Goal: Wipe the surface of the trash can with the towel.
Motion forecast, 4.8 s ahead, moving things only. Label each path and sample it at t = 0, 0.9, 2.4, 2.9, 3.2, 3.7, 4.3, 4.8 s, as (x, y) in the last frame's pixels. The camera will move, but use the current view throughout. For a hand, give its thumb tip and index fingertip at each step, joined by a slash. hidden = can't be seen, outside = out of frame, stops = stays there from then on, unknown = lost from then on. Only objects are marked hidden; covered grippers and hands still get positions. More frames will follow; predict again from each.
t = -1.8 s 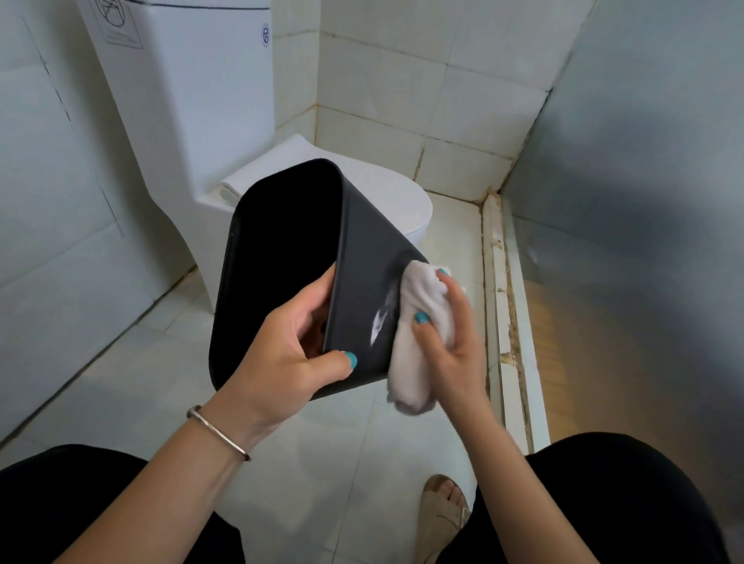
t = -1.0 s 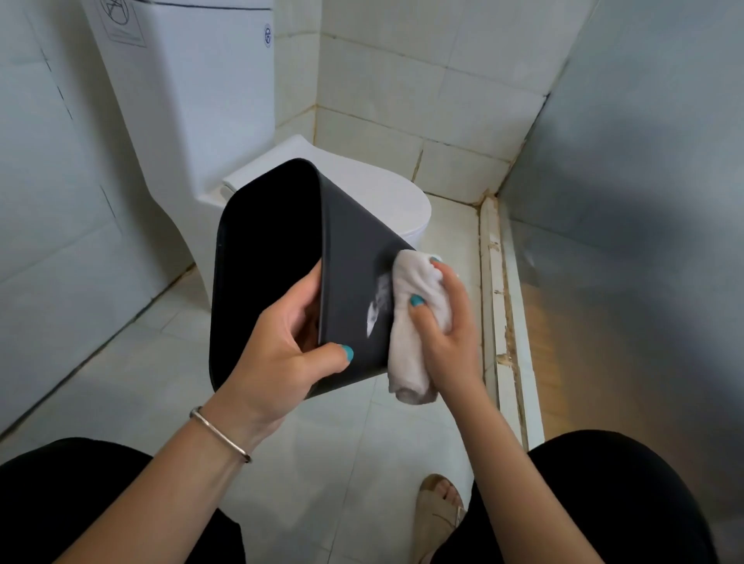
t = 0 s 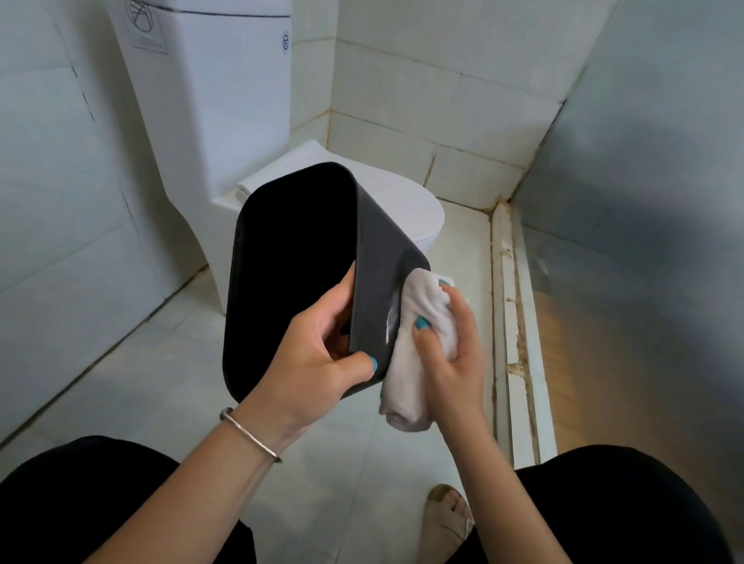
black trash can: (323, 279) (324, 282) (365, 346) (343, 322) (336, 321) (333, 316) (360, 351) (366, 361)
white towel: (416, 348) (427, 322) (438, 247) (451, 270) (457, 282) (409, 292) (412, 311) (421, 319)
left hand: (370, 364)/(382, 270) (381, 374)/(393, 271) (393, 427)/(421, 319) (388, 421)/(414, 308) (381, 429)/(407, 311) (370, 411)/(399, 303) (345, 422)/(376, 315) (337, 419)/(378, 327)
right hand: (418, 325)/(435, 287) (427, 298)/(445, 259) (449, 235)/(469, 189) (463, 250)/(492, 215) (468, 266)/(499, 237) (417, 274)/(446, 226) (409, 304)/(433, 256) (444, 296)/(466, 281)

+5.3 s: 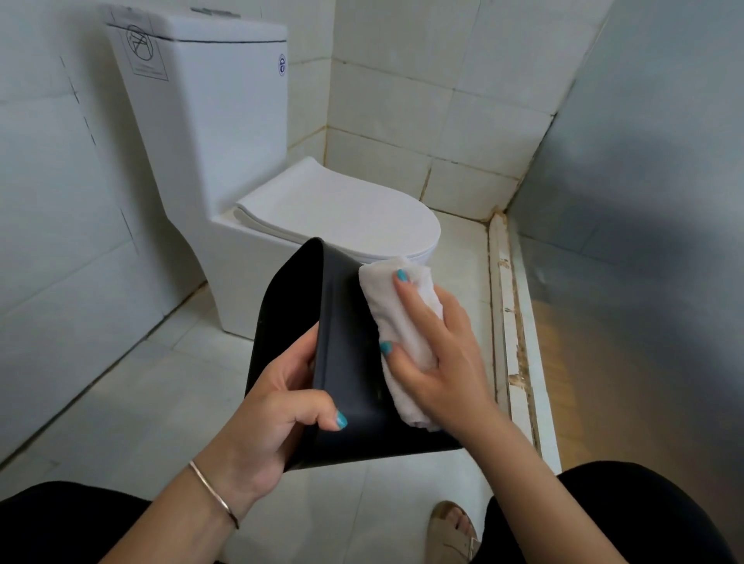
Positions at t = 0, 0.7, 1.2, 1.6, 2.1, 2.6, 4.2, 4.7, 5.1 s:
black trash can: (345, 361) (324, 350) (322, 317) (334, 316) (327, 351) (329, 338) (343, 303) (352, 327) (329, 342)
white towel: (403, 335) (421, 345) (387, 355) (388, 303) (393, 305) (428, 300) (477, 347) (484, 362) (479, 370)
left hand: (339, 438)/(373, 332) (354, 442)/(383, 326) (354, 420)/(385, 309) (353, 421)/(393, 316) (346, 442)/(374, 316) (356, 435)/(380, 310) (279, 370)/(283, 292) (324, 347)/(248, 238) (295, 298)/(212, 245)
right hand: (388, 343)/(396, 272) (416, 337)/(436, 286) (383, 367)/(397, 298) (391, 312)/(410, 243) (395, 300)/(403, 238) (428, 290)/(437, 242) (468, 310)/(465, 299) (475, 352)/(475, 305) (466, 354)/(465, 311)

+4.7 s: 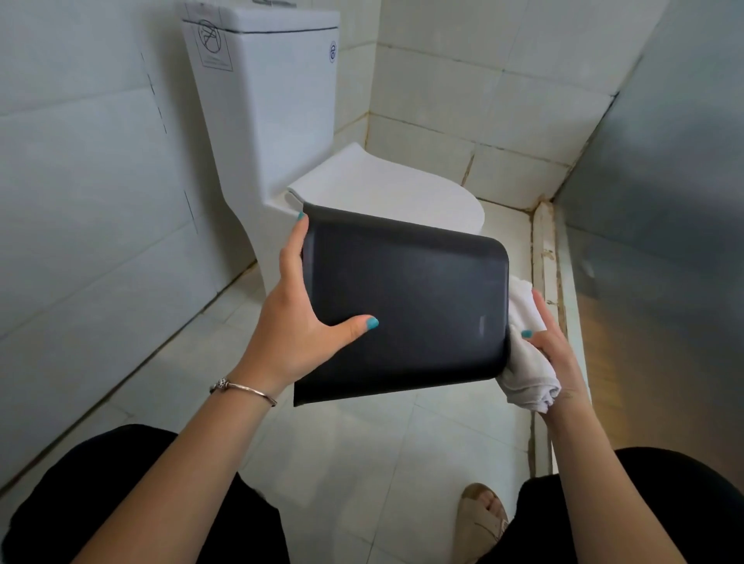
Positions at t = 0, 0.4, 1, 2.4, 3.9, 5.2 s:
black trash can: (399, 305) (378, 317) (391, 339) (383, 308) (381, 301) (392, 302)
white towel: (527, 347) (522, 353) (532, 355) (507, 342) (503, 286) (523, 315)
left hand: (376, 319)/(311, 216) (353, 272)/(281, 221) (349, 250)/(271, 207) (349, 295)/(313, 216) (383, 330)/(375, 288) (411, 358)/(421, 301)
right hand: (518, 337)/(520, 291) (509, 337)/(509, 296) (514, 338)/(515, 312) (512, 322)/(526, 285) (507, 286)/(529, 230) (521, 300)/(557, 257)

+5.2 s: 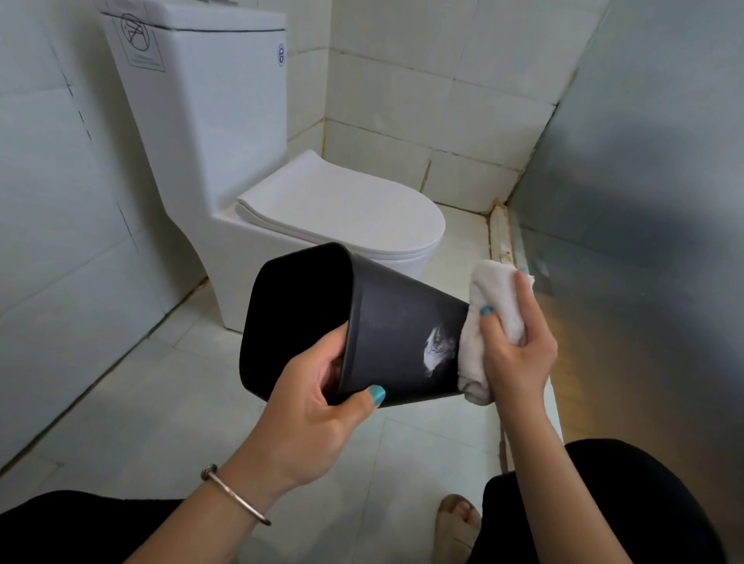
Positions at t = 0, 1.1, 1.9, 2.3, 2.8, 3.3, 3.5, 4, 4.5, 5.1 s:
black trash can: (355, 329) (373, 332) (348, 318) (347, 312) (356, 312) (344, 312) (353, 320) (342, 324) (313, 326) (313, 334)
white towel: (491, 328) (487, 327) (454, 327) (449, 325) (467, 309) (441, 313) (476, 321) (442, 322) (390, 308) (406, 313)
left hand: (379, 389)/(386, 326) (417, 393)/(425, 329) (396, 377)/(402, 318) (399, 365)/(405, 308) (396, 363)/(404, 304) (395, 368)/(405, 307) (393, 381)/(404, 318) (391, 384)/(401, 323) (369, 377)/(374, 314) (374, 403)/(394, 335)
right hand: (487, 313)/(520, 267) (490, 311)/(517, 265) (451, 315)/(480, 266) (451, 312)/(477, 262) (468, 293)/(491, 245) (434, 298)/(459, 246) (478, 297)/(502, 258) (434, 303)/(455, 254) (390, 294)/(398, 236) (404, 294)/(417, 233)

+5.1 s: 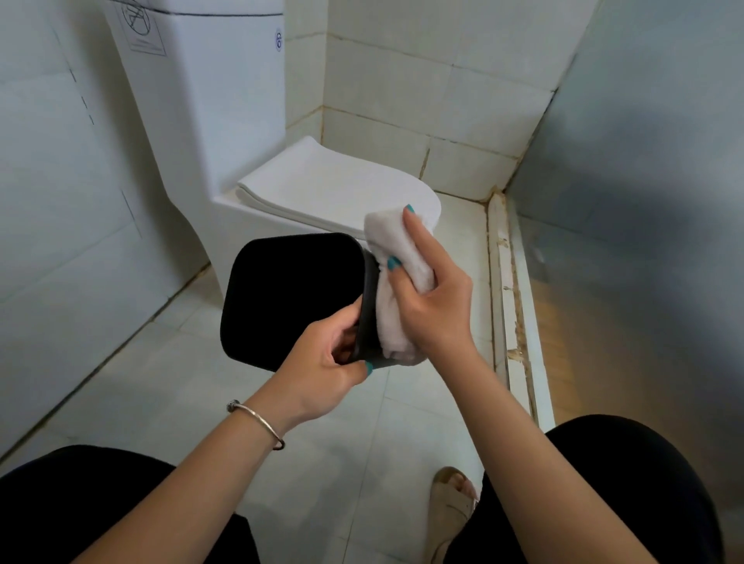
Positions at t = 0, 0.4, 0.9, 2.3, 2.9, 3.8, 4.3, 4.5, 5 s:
black trash can: (312, 302) (319, 305) (312, 310) (344, 307) (335, 301) (331, 291) (327, 301) (325, 294) (318, 296)
white towel: (399, 283) (390, 260) (390, 262) (386, 286) (438, 298) (400, 298) (427, 298) (410, 304) (421, 313)
left hand: (369, 367)/(387, 303) (378, 364)/(386, 297) (371, 365)/(380, 297) (361, 361)/(366, 288) (366, 367)/(374, 288) (364, 319)/(366, 268) (371, 334)/(368, 278) (369, 328)/(365, 273) (363, 329)/(364, 272)
right hand: (397, 265)/(408, 207) (391, 250)/(407, 184) (388, 254)/(399, 196) (385, 273)/(388, 213) (442, 274)/(455, 232) (400, 288)/(404, 240) (430, 279)/(437, 236) (410, 295)/(415, 250) (422, 302)/(433, 257)

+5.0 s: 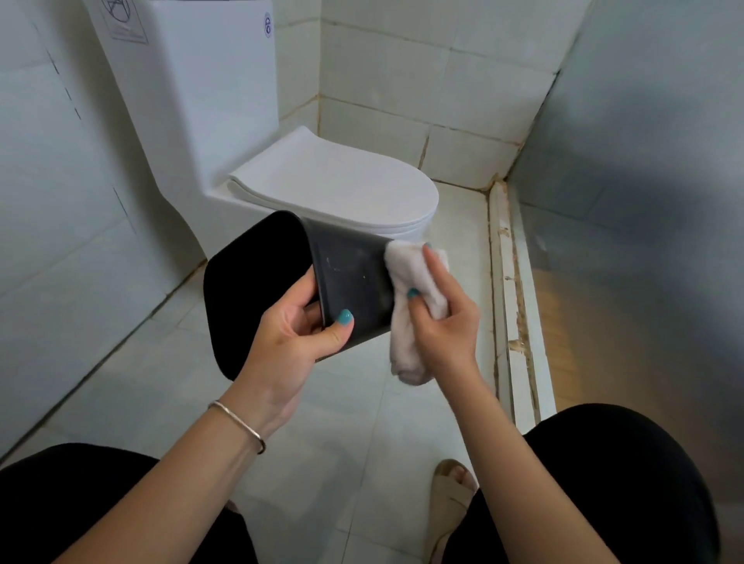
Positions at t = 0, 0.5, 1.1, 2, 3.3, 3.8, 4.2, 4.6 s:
black trash can: (305, 291) (328, 292) (343, 289) (323, 316) (290, 312) (289, 313) (294, 316) (282, 310)
white towel: (415, 306) (462, 305) (475, 311) (448, 316) (388, 287) (376, 290) (373, 252) (396, 294)
left hand: (353, 325)/(353, 265) (330, 323)/(334, 266) (331, 341)/(332, 274) (374, 353)/(363, 299) (361, 336)/(350, 260) (396, 348)/(367, 241) (382, 347)/(349, 245) (364, 345)/(339, 245)
right hand: (416, 295)/(426, 248) (463, 288)/(472, 269) (491, 287)/(489, 277) (448, 289)/(462, 263) (382, 250)/(378, 202) (373, 241)/(359, 202) (363, 209)/(361, 204) (383, 275)/(391, 248)

